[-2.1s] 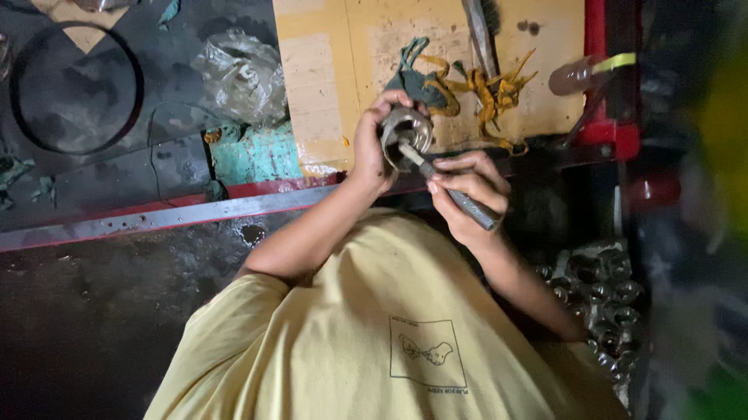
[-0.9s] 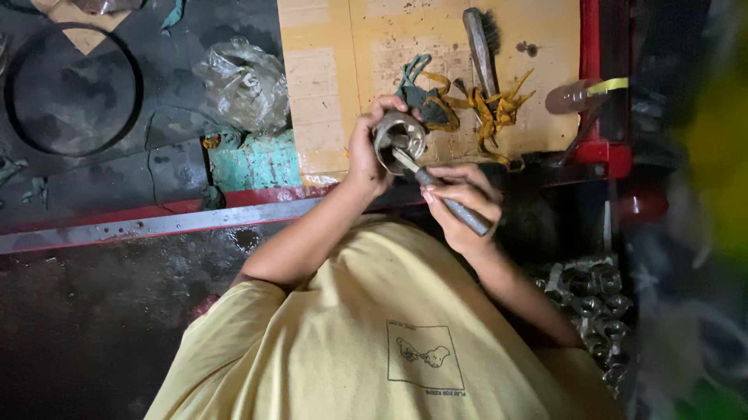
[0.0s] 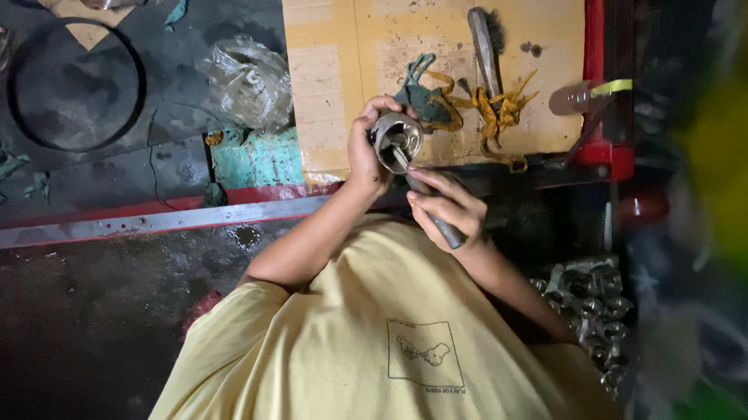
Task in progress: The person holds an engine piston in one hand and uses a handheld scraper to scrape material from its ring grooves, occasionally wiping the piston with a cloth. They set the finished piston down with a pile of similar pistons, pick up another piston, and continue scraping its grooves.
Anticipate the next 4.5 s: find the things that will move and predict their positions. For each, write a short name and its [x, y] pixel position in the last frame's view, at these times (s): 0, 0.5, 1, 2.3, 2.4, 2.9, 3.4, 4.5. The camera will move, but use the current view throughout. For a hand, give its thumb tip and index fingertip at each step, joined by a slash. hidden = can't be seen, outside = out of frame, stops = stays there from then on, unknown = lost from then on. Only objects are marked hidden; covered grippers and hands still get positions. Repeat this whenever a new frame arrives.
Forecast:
metal engine piston: [397, 140] [392, 151] [389, 156] [404, 168] [405, 165] [409, 164] [416, 157] [400, 152]
handheld scraper with dark handle: [430, 202] [433, 196] [437, 205] [459, 219] [470, 226] [502, 224] [447, 226] [438, 210]
left hand: [372, 112]/[394, 111] [371, 120]/[394, 120] [371, 125]/[393, 127] [386, 137]/[414, 142] [385, 136]/[421, 137] [399, 125]/[429, 136] [399, 127]/[421, 123] [382, 132]/[396, 123]
right hand: [414, 195]/[417, 194] [411, 189]/[422, 191] [414, 198]/[421, 198] [437, 213]/[438, 212] [448, 227]/[453, 224] [473, 216]/[502, 209] [422, 209]/[438, 209] [411, 200]/[428, 203]

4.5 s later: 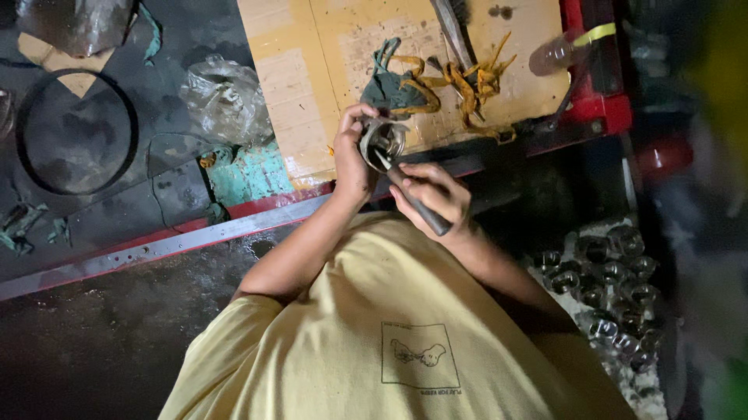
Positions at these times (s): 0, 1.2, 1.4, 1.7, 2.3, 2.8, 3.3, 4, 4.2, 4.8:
metal engine piston: [382, 142] [384, 122] [391, 124] [392, 124] [384, 120] [375, 121] [376, 111] [379, 110] [380, 109] [385, 120]
handheld scraper with dark handle: [413, 195] [458, 99] stops
orange cloth strip: [480, 79] [480, 79] [480, 79] [480, 79] [488, 89] [478, 105] [501, 111] [512, 132] [501, 134] [406, 137]
left hand: [360, 126]/[373, 114] [365, 98]/[382, 87] [372, 99]/[387, 90] [374, 102]/[389, 91] [365, 99]/[380, 88] [352, 100]/[369, 89] [352, 90]/[372, 78] [356, 86]/[376, 77] [355, 82]/[378, 74] [358, 101]/[378, 95]
right hand: [396, 189]/[412, 189] [454, 113]/[473, 96] [469, 95]/[484, 82] [462, 91]/[477, 71] [491, 96]/[502, 86] [502, 113]/[503, 105] [536, 98]/[536, 104] [555, 110]/[556, 98] [543, 95]/[547, 89] [411, 139]/[428, 122]

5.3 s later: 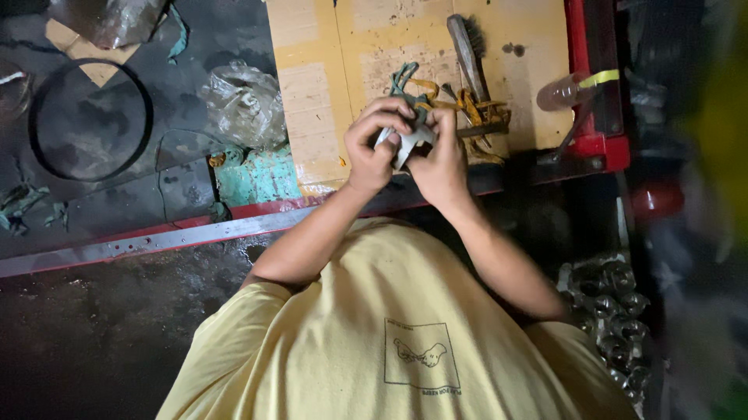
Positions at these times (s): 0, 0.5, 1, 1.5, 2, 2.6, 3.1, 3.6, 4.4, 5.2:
metal engine piston: [404, 141] [406, 144] [403, 144] [405, 142] [386, 146] [385, 150] [407, 158] [400, 161] [393, 152] [392, 154]
orange cloth strip: [422, 154] [428, 152] [424, 152] [424, 148] [453, 144] [438, 165] [424, 171] [411, 176] [462, 144] [487, 117]
left hand: [396, 136]/[403, 130] [398, 143]/[406, 136] [393, 141]/[402, 134] [391, 130]/[399, 119] [361, 127]/[379, 117] [359, 126]/[386, 119] [390, 153]/[407, 137] [379, 154]/[398, 139] [375, 126]/[400, 128] [379, 128]/[404, 132]
right hand: [405, 145]/[428, 120] [416, 155]/[428, 122] [414, 155]/[422, 122] [415, 150]/[421, 119] [453, 141]/[451, 129] [440, 166]/[455, 144] [411, 175]/[422, 137] [405, 177]/[412, 154] [458, 144]/[463, 133] [480, 149]/[478, 130]

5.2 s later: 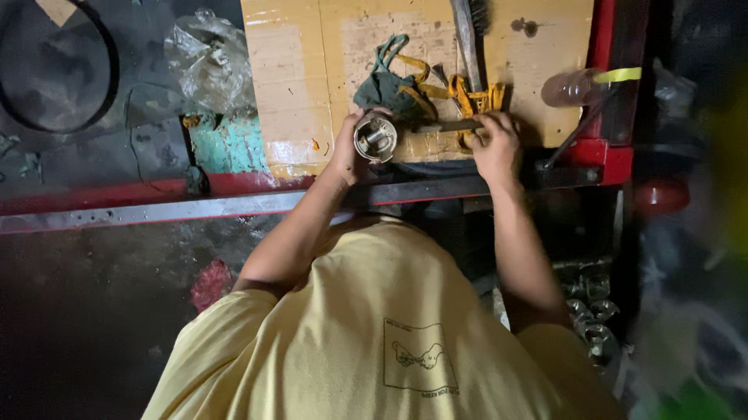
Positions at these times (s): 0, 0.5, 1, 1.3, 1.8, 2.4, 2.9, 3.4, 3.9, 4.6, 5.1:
metal engine piston: [375, 136] [375, 147] [366, 148] [370, 140] [369, 137] [380, 141] [377, 149] [364, 157] [355, 156] [348, 159] [352, 166]
handheld scraper with dark handle: [446, 126] [449, 127] [476, 141] [460, 155] [480, 153] [424, 234] [399, 237] [392, 236] [367, 259] [347, 268] [339, 278]
left hand: [362, 106]/[390, 113] [360, 115]/[393, 121] [350, 119]/[383, 121] [351, 109]/[383, 112] [354, 106]/[386, 109] [364, 113]/[397, 115] [363, 119]/[393, 122] [351, 122]/[387, 132] [339, 124]/[379, 131] [341, 126]/[379, 144] [351, 140]/[385, 156]
right hand: [475, 135]/[475, 114] [472, 122]/[478, 112] [489, 124]/[504, 111] [473, 148]/[473, 139] [493, 138]/[508, 129] [437, 201]/[455, 193] [409, 195]/[431, 198] [405, 188]/[425, 192] [382, 203]/[409, 210] [379, 209]/[400, 209] [380, 219]/[398, 216]

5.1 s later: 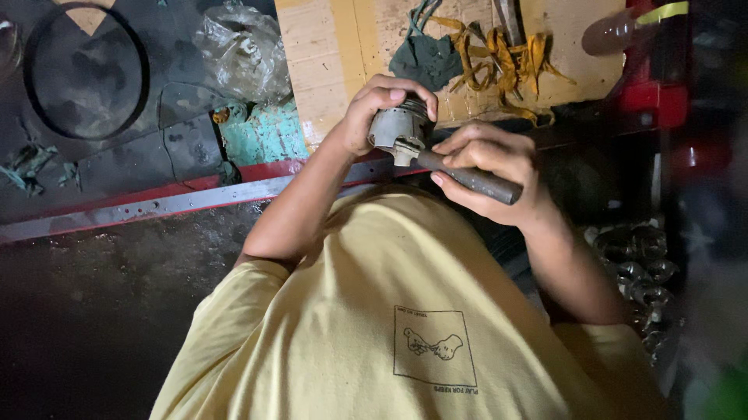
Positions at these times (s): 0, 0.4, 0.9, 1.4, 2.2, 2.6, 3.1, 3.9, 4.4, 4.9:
metal engine piston: [399, 127] [398, 123] [404, 125] [402, 127] [397, 131] [395, 128] [380, 119] [385, 120] stops
handheld scraper with dark handle: [459, 173] [466, 172] [466, 180] [455, 180] [461, 180] [458, 176] [450, 177] [457, 166] [459, 143] [454, 156]
left hand: [399, 96]/[430, 115] [397, 94]/[426, 109] [403, 93]/[432, 108] [398, 93]/[429, 113] [396, 101]/[426, 115] [384, 101]/[419, 109] [362, 91]/[404, 91] [364, 91]/[407, 88] [364, 86]/[404, 89] [362, 89]/[404, 95]
right hand: [437, 172]/[459, 165] [439, 177]/[458, 167] [442, 181]/[460, 176] [436, 184]/[451, 177] [434, 184]/[447, 177] [433, 179]/[453, 173] [425, 176]/[449, 173] [431, 162]/[456, 160] [436, 140]/[450, 131] [431, 159]/[453, 148]

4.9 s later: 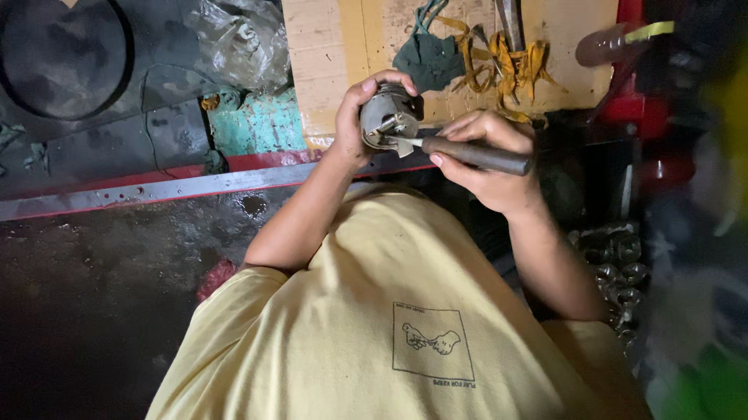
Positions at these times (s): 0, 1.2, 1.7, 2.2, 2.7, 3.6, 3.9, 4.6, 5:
metal engine piston: [390, 118] [397, 122] [403, 122] [405, 118] [402, 122] [389, 112] [392, 107] [404, 127] [405, 120]
handheld scraper with dark handle: [459, 152] [454, 175] [455, 176] [460, 165] [456, 181] [453, 178] [446, 170] [463, 173] [459, 170]
left hand: [369, 81]/[409, 90] [380, 89]/[416, 95] [387, 91]/[422, 96] [389, 91]/[423, 93] [402, 80]/[431, 105] [375, 73]/[414, 86] [373, 66]/[410, 74] [398, 79]/[430, 104] [402, 72]/[433, 100]
right hand: [436, 154]/[460, 144] [428, 166]/[442, 167] [430, 164]/[445, 165] [434, 152]/[457, 158] [435, 183]/[448, 172] [433, 180]/[445, 171] [424, 169]/[436, 161] [434, 169]/[453, 163] [434, 169]/[449, 162]

